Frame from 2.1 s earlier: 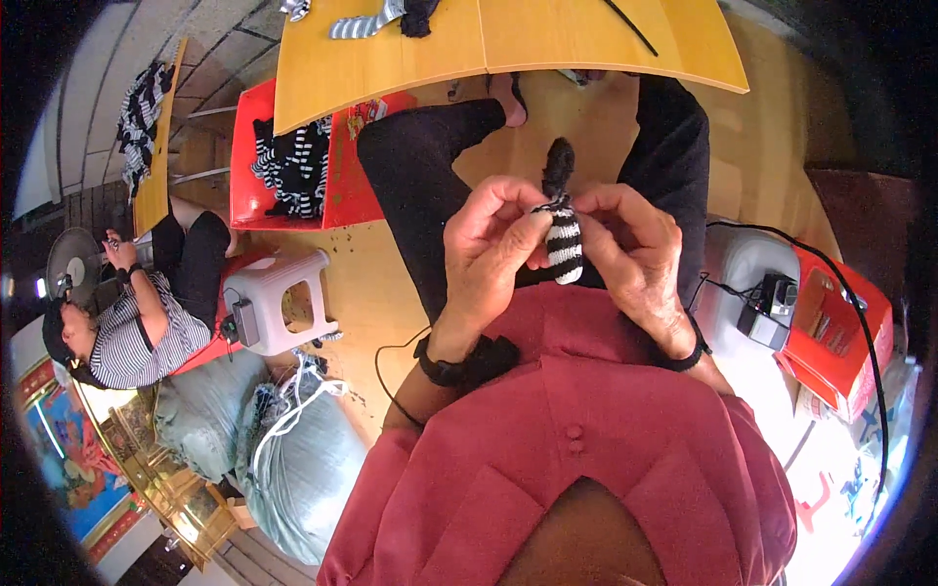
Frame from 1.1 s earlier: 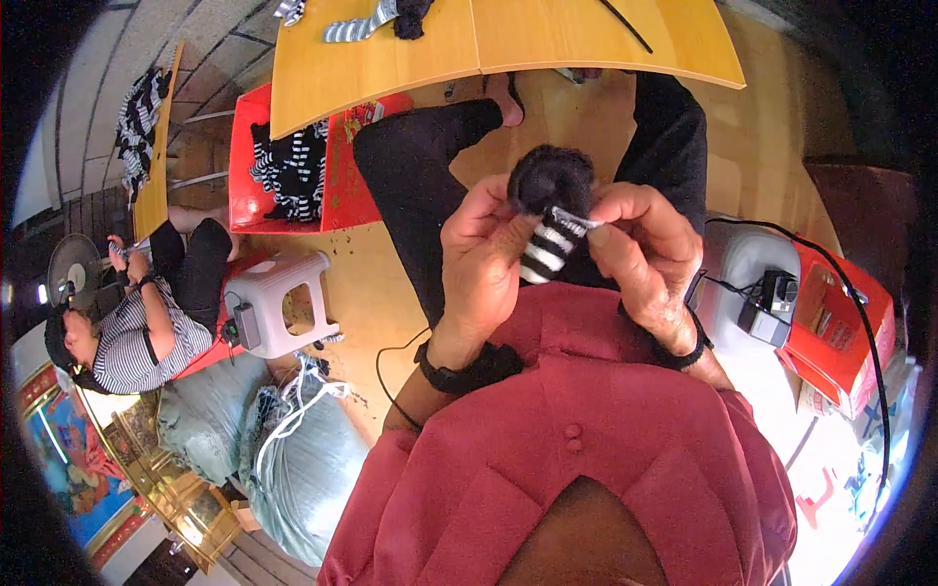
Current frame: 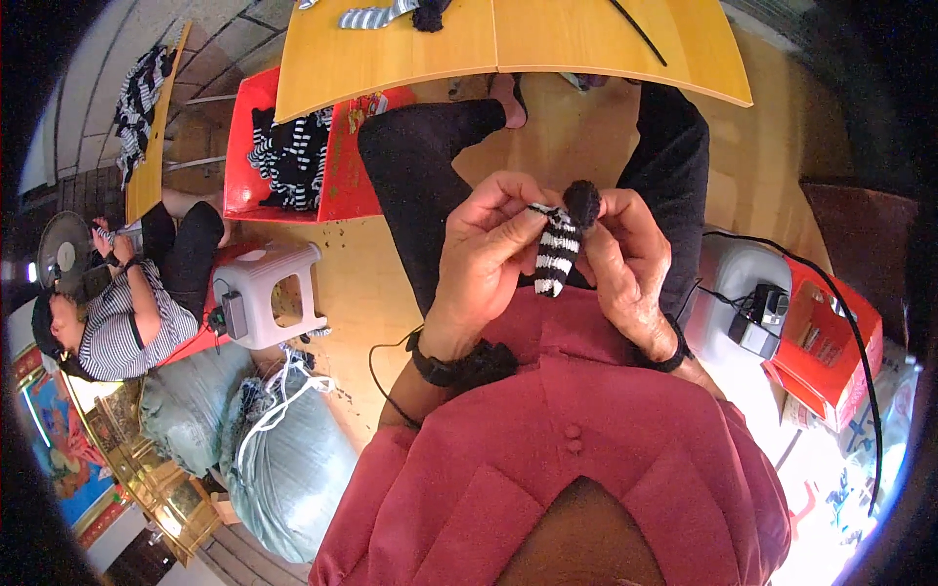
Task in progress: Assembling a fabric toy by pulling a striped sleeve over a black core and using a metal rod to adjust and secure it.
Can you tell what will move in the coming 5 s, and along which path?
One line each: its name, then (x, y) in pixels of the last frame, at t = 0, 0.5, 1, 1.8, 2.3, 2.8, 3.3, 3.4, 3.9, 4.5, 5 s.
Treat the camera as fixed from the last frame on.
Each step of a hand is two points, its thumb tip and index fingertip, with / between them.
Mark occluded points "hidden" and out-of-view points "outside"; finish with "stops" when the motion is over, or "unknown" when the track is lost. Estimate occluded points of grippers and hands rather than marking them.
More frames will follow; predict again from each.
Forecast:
black and white striped fabric toy piece: (560, 242) (552, 242) (581, 241) (566, 199) (535, 157) (487, 152) (433, 173) (429, 171) (458, 167) (411, 191) (410, 177)
left hand: (536, 207)/(533, 193) (541, 198)/(539, 185) (559, 208)/(564, 196) (552, 192)/(546, 156) (524, 165)/(519, 118) (443, 130)/(479, 121) (429, 143)/(441, 147) (431, 161)/(454, 166) (489, 215)/(508, 160) (385, 195)/(461, 220) (307, 110)/(339, 155)
right hand: (588, 226)/(585, 219) (597, 225)/(590, 216) (602, 199)/(591, 194) (602, 183)/(594, 178) (583, 180)/(577, 176) (542, 209)/(531, 175) (501, 295)/(490, 197) (500, 318)/(486, 201) (580, 302)/(482, 216) (566, 361)/(462, 267) (531, 257)/(508, 206)

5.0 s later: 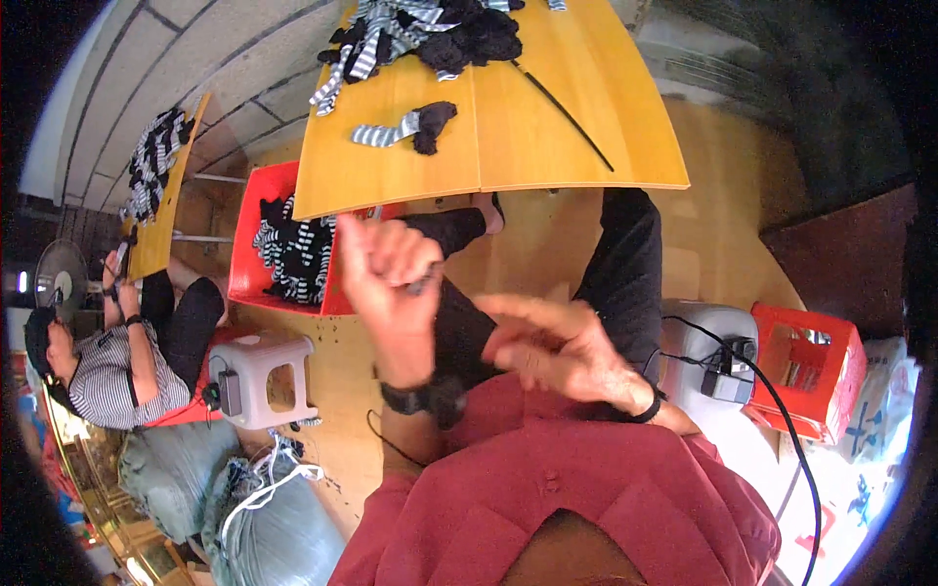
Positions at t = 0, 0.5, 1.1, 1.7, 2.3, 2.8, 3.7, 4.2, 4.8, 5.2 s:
black and white striped fabric toy piece: (419, 281) (444, 284) (387, 251) (417, 275) (376, 322) (409, 326) (381, 339) (393, 337) (389, 357) (375, 365)
thin black metal rod: (561, 110) (553, 97) (519, 276) (505, 303) (540, 345) (548, 358) (549, 348) (561, 358) (536, 346) (538, 350)
left hand: (342, 222)/(368, 261) (392, 223)/(403, 255) (334, 218)/(352, 232) (370, 210)/(392, 236) (395, 297)/(417, 302) (431, 329)/(469, 330) (343, 290)/(376, 292) (402, 327)/(424, 320) (291, 303)/(361, 289) (294, 303)/(344, 298)
right hand: (510, 338)/(491, 302) (594, 146)/(599, 142) (625, 337)/(609, 321) (574, 349)/(559, 333) (570, 369)/(567, 364) (561, 371)/(557, 366) (566, 365)/(564, 358) (562, 364)/(557, 363) (549, 361)/(543, 358) (555, 365)/(551, 360)

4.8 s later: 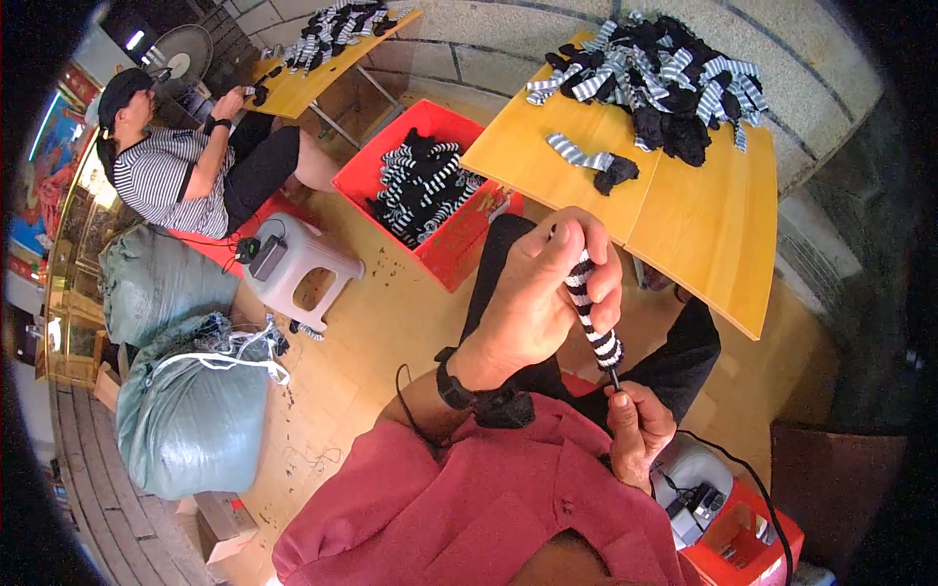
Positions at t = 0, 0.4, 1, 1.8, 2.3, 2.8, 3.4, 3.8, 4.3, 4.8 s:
black and white striped fabric toy piece: (588, 305) (575, 304) (541, 292) (542, 293) (564, 300) (600, 305) (613, 296) (592, 289) (598, 287) (606, 287)
left hand: (552, 218)/(594, 248) (554, 220)/(583, 245) (564, 269)/(569, 264) (546, 264)/(557, 250) (586, 303)/(610, 252) (590, 269)/(624, 242) (639, 301)/(651, 289) (587, 241)/(596, 203) (598, 246)/(633, 222) (621, 288)/(650, 251)

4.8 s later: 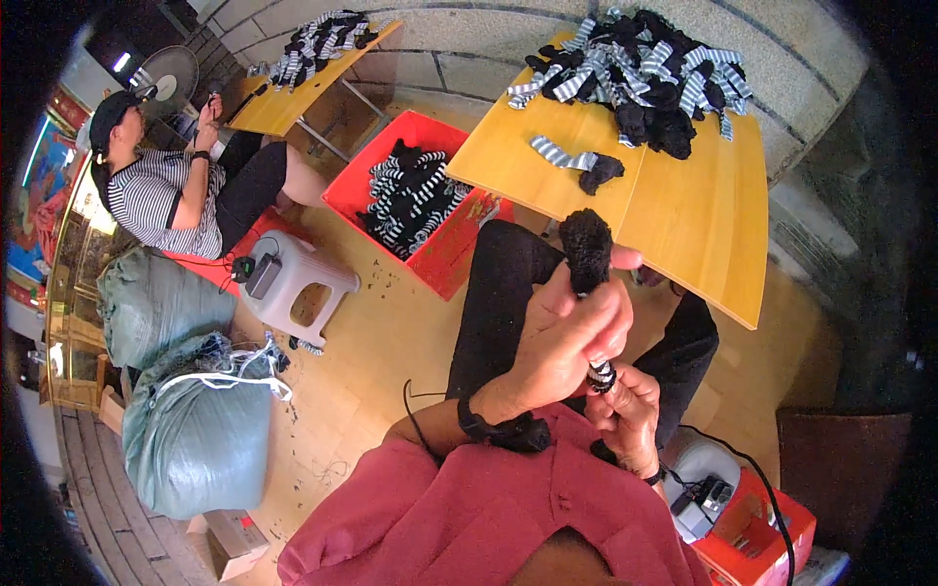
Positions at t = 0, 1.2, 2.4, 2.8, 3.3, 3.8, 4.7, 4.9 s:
black and white striped fabric toy piece: (591, 289) (578, 284) (602, 306) (593, 315) (617, 322) (610, 312) (620, 301) (620, 301)
left hand: (605, 289)/(634, 250) (560, 258)/(567, 235) (586, 283)/(602, 278) (590, 279)/(597, 262) (619, 300)/(629, 297) (612, 287)/(625, 286) (593, 246)/(587, 218) (592, 254)/(592, 234)

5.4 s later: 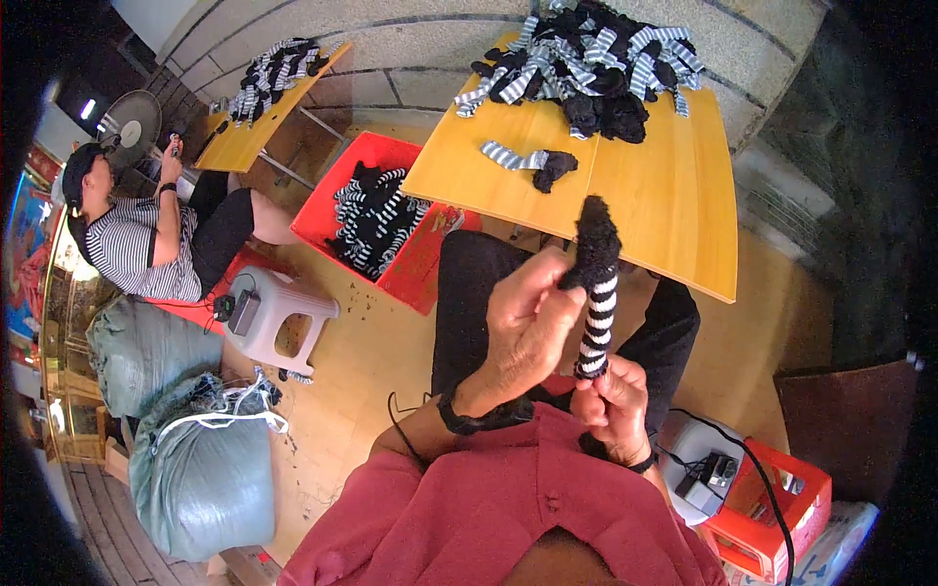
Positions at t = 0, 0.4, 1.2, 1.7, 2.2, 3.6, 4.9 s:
black and white striped fabric toy piece: (599, 289) (580, 292) (581, 284) (584, 292) (597, 289) (576, 311) (554, 310)
left hand: (566, 287)/(573, 276) (534, 242)/(548, 267) (559, 251)/(552, 213) (551, 250)/(557, 236) (583, 292)/(578, 289) (522, 261)/(525, 233) (500, 273)/(489, 224)
right hand: (608, 374)/(584, 386) (605, 362)/(606, 354) (600, 373)/(581, 386) (602, 373)/(594, 376) (606, 378)/(584, 387) (605, 391)/(598, 385) (602, 402)/(606, 368)

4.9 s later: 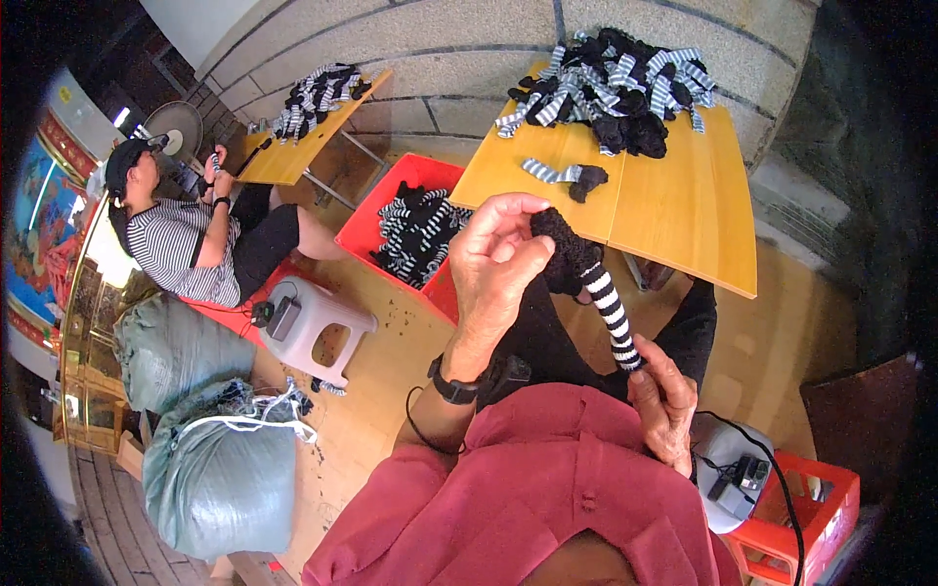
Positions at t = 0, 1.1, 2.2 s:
black and white striped fabric toy piece: (594, 281) (634, 303) (615, 310)
left hand: (548, 245)/(539, 204) (618, 307)/(613, 294) (580, 272)/(589, 267)

